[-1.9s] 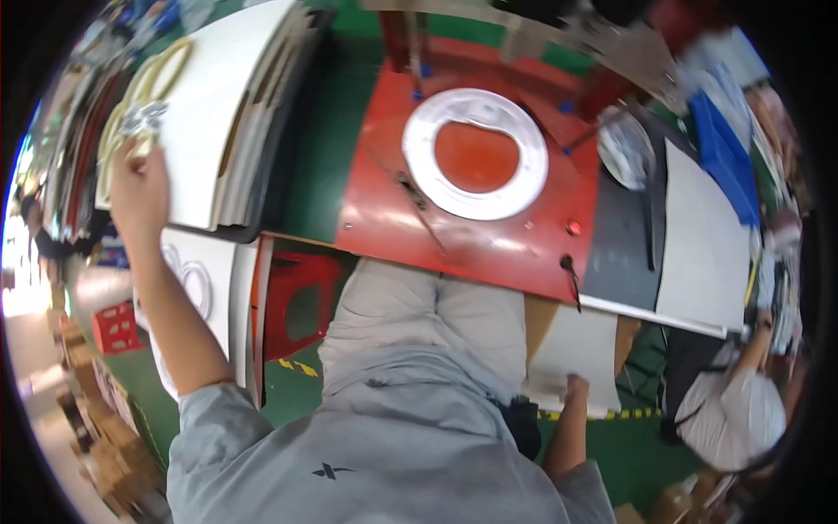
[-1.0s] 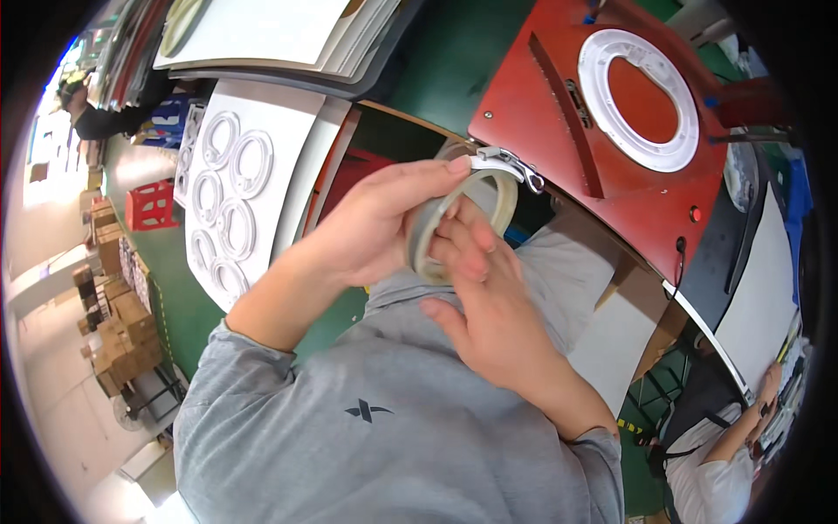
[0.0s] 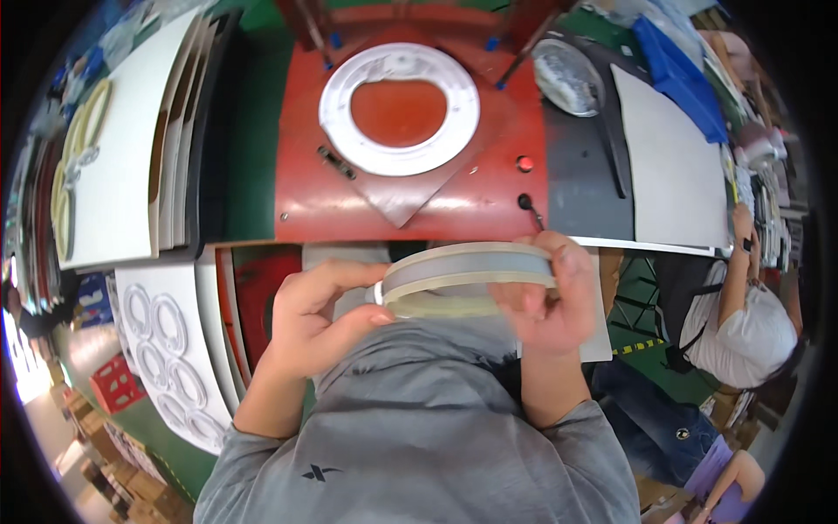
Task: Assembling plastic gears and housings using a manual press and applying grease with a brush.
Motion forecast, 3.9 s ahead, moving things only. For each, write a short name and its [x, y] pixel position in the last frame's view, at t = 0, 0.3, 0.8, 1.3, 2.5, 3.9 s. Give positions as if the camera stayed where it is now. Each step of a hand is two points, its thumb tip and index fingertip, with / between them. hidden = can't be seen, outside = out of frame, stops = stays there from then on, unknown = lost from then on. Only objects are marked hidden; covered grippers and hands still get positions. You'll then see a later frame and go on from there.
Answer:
yellowish gear ring with metal crank: [469, 278] [458, 257] [439, 238] [443, 240] [457, 312] [405, 322]
black grease brush: [611, 147] [611, 147] [613, 127] [579, 81] [516, 236] [625, 113]
left hand: [385, 318]/[381, 279] [381, 291]/[380, 249] [370, 264]/[370, 226] [371, 263]/[371, 228] [348, 272]/[358, 227] [319, 322]/[337, 293]
right hand: [569, 253]/[520, 272] [559, 231]/[514, 243] [617, 142]/[626, 144] [601, 99]/[602, 100] [578, 271]/[569, 243] [643, 150]/[637, 135]

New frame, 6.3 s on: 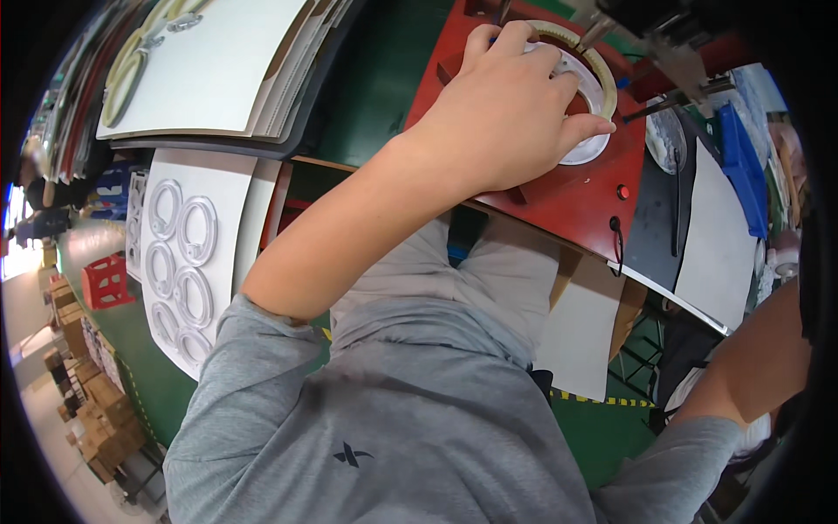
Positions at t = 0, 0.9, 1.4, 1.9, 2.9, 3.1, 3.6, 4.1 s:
yellowish gear ring with metal crank: [566, 76] [564, 75] [549, 76] stops
left hand: [598, 131]/[563, 87] [582, 122]/[567, 80] [437, 105]/[419, 74] [428, 107]/[421, 84] [534, 141]/[537, 128] [534, 141]/[538, 129] [503, 132]/[504, 121] [487, 161]/[512, 133]

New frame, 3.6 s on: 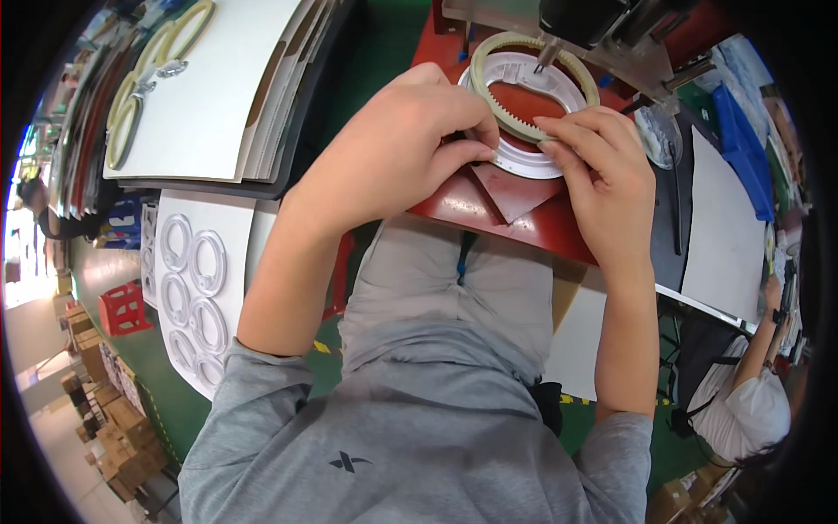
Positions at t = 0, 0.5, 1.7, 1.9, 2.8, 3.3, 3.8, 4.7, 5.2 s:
yellowish gear ring with metal crank: [533, 88] [526, 88] [517, 108] [523, 103] [503, 105] [535, 109] [524, 116] [713, 245] [739, 272]
white ring housing: [526, 113] [526, 113] [526, 113] [526, 113] [507, 112] [534, 112] [522, 120] [710, 245] [737, 274]
left hand: [483, 151]/[482, 139] [471, 181]/[491, 150] [475, 122]/[472, 94] [488, 106]/[492, 79] [484, 100]/[495, 82] [476, 102]/[474, 75] [472, 95]/[449, 73] [624, 271]/[631, 247] unknown
right hand: [554, 146]/[551, 125] [557, 151]/[551, 127] [524, 171]/[520, 143] [522, 172]/[516, 142] [532, 118]/[568, 78] unknown

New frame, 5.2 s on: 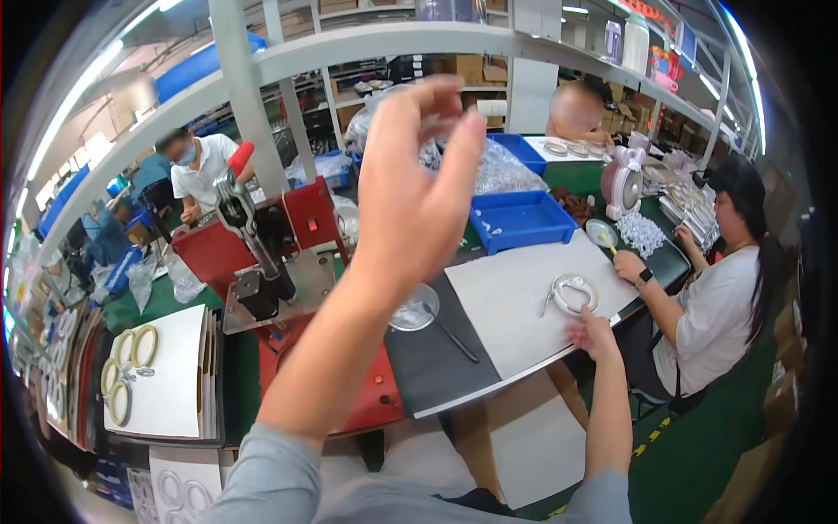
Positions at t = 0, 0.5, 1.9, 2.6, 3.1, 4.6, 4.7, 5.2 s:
metal grease can: [450, 10] [450, 10] [380, 346] [277, 465] [252, 457] [270, 445] stops
green and white toothbrush: hidden hidden [451, 330] [342, 466] [325, 445] [392, 397] [377, 398] [379, 419]
left hand: [473, 124]/[454, 93] outside/[394, 6] [299, 334]/[371, 297] [226, 458]/[267, 421] [187, 460]/[232, 413] [188, 453]/[225, 423] [189, 449]/[227, 418] [187, 461]/[224, 427]
right hand: [584, 302]/[572, 322] [486, 62]/[487, 53] [404, 430]/[447, 370] [358, 465]/[373, 451] [347, 442]/[330, 430] [394, 387]/[379, 377] [384, 392]/[366, 378] [397, 407]/[364, 406]

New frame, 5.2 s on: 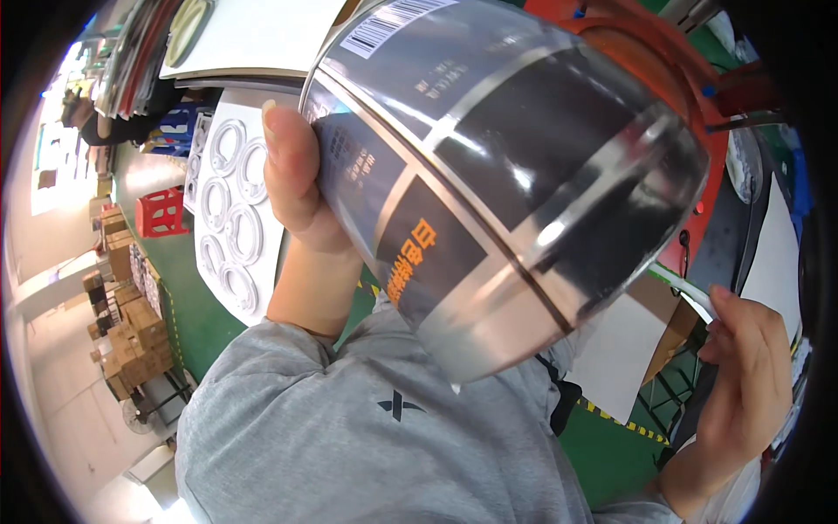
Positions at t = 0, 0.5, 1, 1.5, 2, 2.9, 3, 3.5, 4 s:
metal grease can: [500, 181] [492, 181] [483, 147] [375, 129] [396, 145] [517, 113] [522, 112] [519, 145] [491, 153]
green and white toothbrush: [681, 286] [636, 319] [600, 309] [788, 225] [768, 177] [728, 198] [684, 152] [616, 63] [624, 129]
left hand: [248, 131]/[391, 70] [222, 164]/[370, 59] [227, 166]/[368, 46] [305, 72]/[373, 31] [251, 82]/outside [325, 56]/[462, 16] [319, 49]/outside [335, 57]/[477, 41] [285, 73]/[420, 26]
right hand: [734, 339]/[725, 294] [701, 353]/[685, 321] [670, 330]/[648, 306] [791, 301]/[797, 280] [778, 238]/[783, 212] unknown

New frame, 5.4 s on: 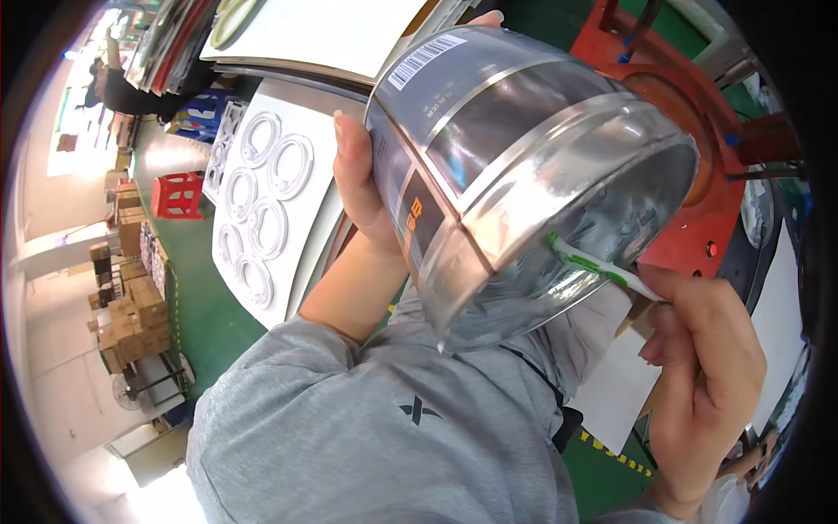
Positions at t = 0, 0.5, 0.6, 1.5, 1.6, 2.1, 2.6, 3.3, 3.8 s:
metal grease can: [524, 181] [542, 178] [546, 173] [441, 160] [451, 164] [461, 167] [466, 164] [510, 167] [493, 161]
green and white toothbrush: [600, 266] [605, 277] [626, 256] [780, 235] [779, 234] [783, 236] [788, 237] [787, 236] hidden
left hand: [293, 113]/[484, 39] [320, 90]/[497, 38] [325, 83]/[496, 31] [398, 53]/[456, 58] [362, 57]/[456, 44] [322, 88]/[444, 42] [322, 88]/[449, 36] [469, 31]/[560, 24] [411, 56]/[496, 47]
right hand: [681, 315]/[657, 282] [668, 313]/[648, 283] [694, 323]/[681, 289] [776, 290]/[785, 264] [776, 293]/[786, 266] [777, 295]/[788, 268] [780, 301]/[790, 275] [782, 302]/[792, 278] [793, 329]/[803, 313]

